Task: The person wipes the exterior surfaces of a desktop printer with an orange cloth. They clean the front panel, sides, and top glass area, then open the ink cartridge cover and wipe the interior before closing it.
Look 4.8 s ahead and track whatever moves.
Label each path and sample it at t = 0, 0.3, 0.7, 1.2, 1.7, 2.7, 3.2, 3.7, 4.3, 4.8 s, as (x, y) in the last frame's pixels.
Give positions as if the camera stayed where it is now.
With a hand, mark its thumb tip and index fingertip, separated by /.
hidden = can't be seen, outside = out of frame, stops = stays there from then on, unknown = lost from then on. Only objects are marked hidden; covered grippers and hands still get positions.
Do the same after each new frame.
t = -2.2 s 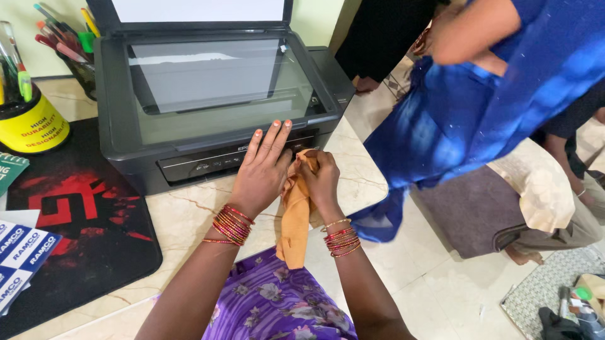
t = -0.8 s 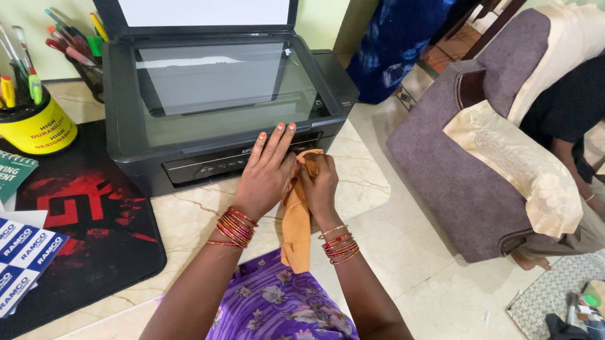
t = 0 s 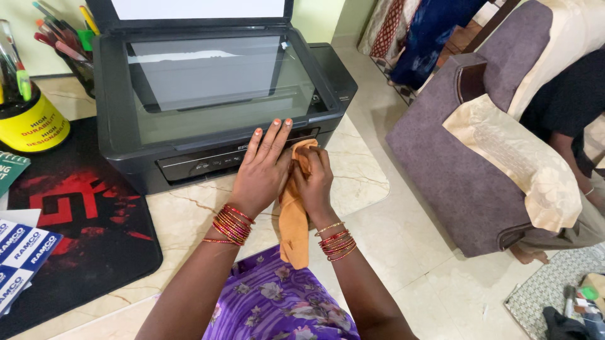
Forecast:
orange cloth: (293, 207) (293, 206) (293, 211) (292, 206) (293, 205) (286, 203) (282, 202) (284, 198) (272, 212) (267, 213)
left hand: (291, 163)/(287, 153) (290, 164)/(286, 157) (289, 163)/(285, 157) (289, 163)/(285, 155) (285, 161)/(288, 145) (222, 162)/(221, 130) stops
right hand: (296, 164)/(301, 148) (296, 162)/(301, 149) (294, 165)/(300, 154) (294, 162)/(298, 149) (296, 162)/(301, 148) (289, 161)/(292, 148) (284, 160)/(289, 145) (290, 160)/(295, 137) (251, 172)/(247, 148) (251, 172)/(250, 148)

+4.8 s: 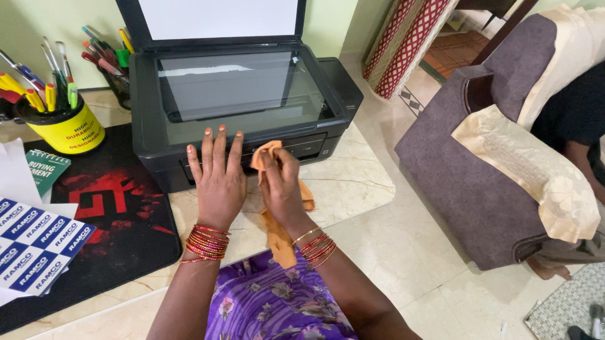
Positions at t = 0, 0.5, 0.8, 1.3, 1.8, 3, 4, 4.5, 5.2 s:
orange cloth: (277, 212) (275, 218) (281, 209) (272, 226) (276, 230) (282, 219) (245, 236) stops
left hand: (237, 166)/(238, 134) (234, 167)/(238, 134) (233, 166)/(237, 134) (236, 168)/(237, 134) (232, 164)/(233, 139) (229, 161)/(231, 143) (201, 159)/(207, 145) (195, 168)/(198, 157) (209, 202)/(155, 181)
right hand: (262, 174)/(262, 151) (263, 182)/(258, 167) (288, 174)/(288, 153) (255, 196)/(250, 186) (262, 197)/(262, 170) (287, 173)/(283, 158) (230, 197)/(225, 177) (234, 197)/(226, 174) (235, 199)/(222, 175)

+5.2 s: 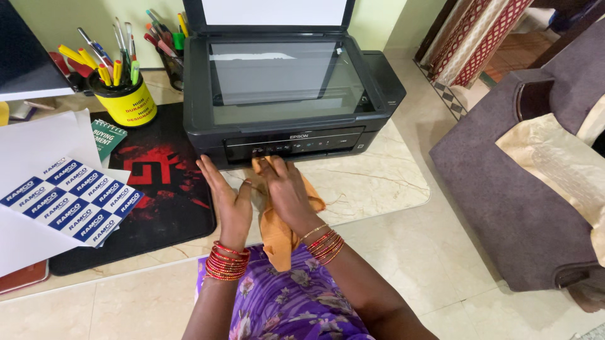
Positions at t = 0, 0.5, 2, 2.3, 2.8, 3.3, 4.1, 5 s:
orange cloth: (275, 222) (276, 220) (334, 205) (328, 203) (328, 206) (328, 204) (329, 204) (324, 204)
left hand: (247, 183)/(202, 157) (253, 189)/(217, 159) (259, 188)/(227, 159) (259, 187)/(230, 159) (258, 187)/(232, 160) (257, 189)/(246, 167) (270, 193)/(249, 163) (257, 191)/(236, 166)
right hand: (272, 183)/(263, 158) (267, 183)/(260, 160) (346, 166)/(346, 149) (343, 165)/(342, 148) (334, 166)/(333, 149) (337, 166)/(339, 149) (338, 165)/(338, 150) (334, 162)/(340, 150)

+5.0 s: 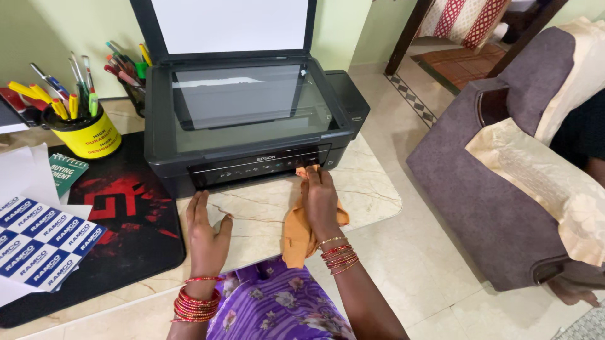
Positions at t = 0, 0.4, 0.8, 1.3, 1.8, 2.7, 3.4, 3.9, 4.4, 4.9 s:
orange cloth: (299, 223) (272, 233) (239, 246) (231, 249) (289, 225) (334, 206) (337, 199) (335, 193) (336, 191) (331, 196)
left hand: (228, 217)/(205, 193) (217, 219)/(195, 193) (214, 220)/(192, 194) (206, 222)/(189, 194) (210, 219)/(196, 196) (333, 143)/(342, 126) (327, 150)/(340, 128) stops
right hand: (306, 180)/(310, 167) (270, 188)/(273, 172) (241, 206)/(231, 181) (222, 211)/(209, 186) (294, 188)/(290, 167) (343, 174)/(350, 161) (339, 168)/(345, 148) (336, 160)/(349, 138) (344, 162)/(360, 140) (338, 166)/(357, 143)

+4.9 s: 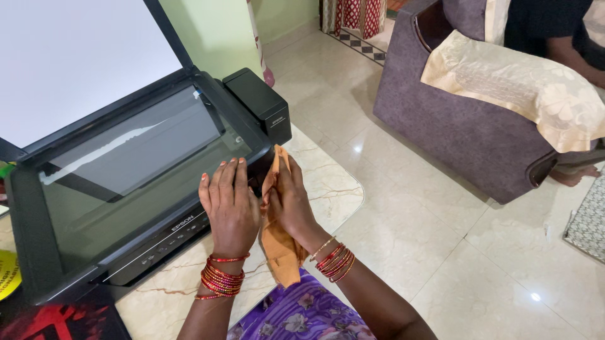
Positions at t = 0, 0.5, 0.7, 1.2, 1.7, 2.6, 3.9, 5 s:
orange cloth: (277, 227) (274, 229) (280, 229) (273, 246) (280, 240) (287, 224) (278, 201) (291, 204)
right hand: (272, 190)/(281, 156) (266, 195)/(282, 159) (275, 191)/(278, 168) (260, 209)/(272, 176) (274, 202)/(273, 181) (280, 175)/(271, 160) (274, 152)/(265, 134) (280, 147)/(268, 149)

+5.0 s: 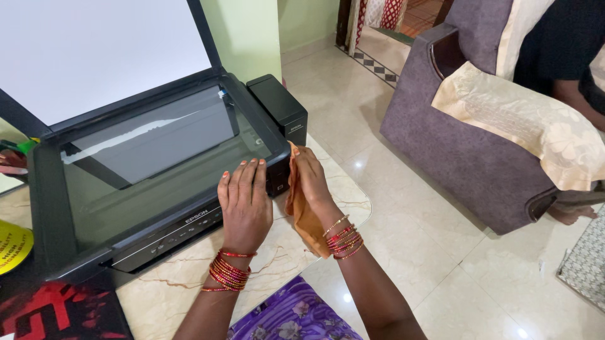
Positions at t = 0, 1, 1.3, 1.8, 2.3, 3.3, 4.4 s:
orange cloth: (302, 208) (303, 211) (305, 213) (301, 230) (282, 249) (183, 278) (149, 285)
left hand: (260, 191)/(262, 162) (260, 192)/(262, 162) (261, 192)/(260, 162) (264, 196)/(260, 165) (264, 193)/(258, 162) (170, 256)/(158, 228) (129, 264)/(120, 230)
right hand: (299, 151)/(286, 152) (298, 154)/(284, 151) (293, 155)/(279, 162) (296, 178)/(293, 179) (266, 197)/(269, 195) (266, 183)/(269, 165) (278, 167)/(277, 145)

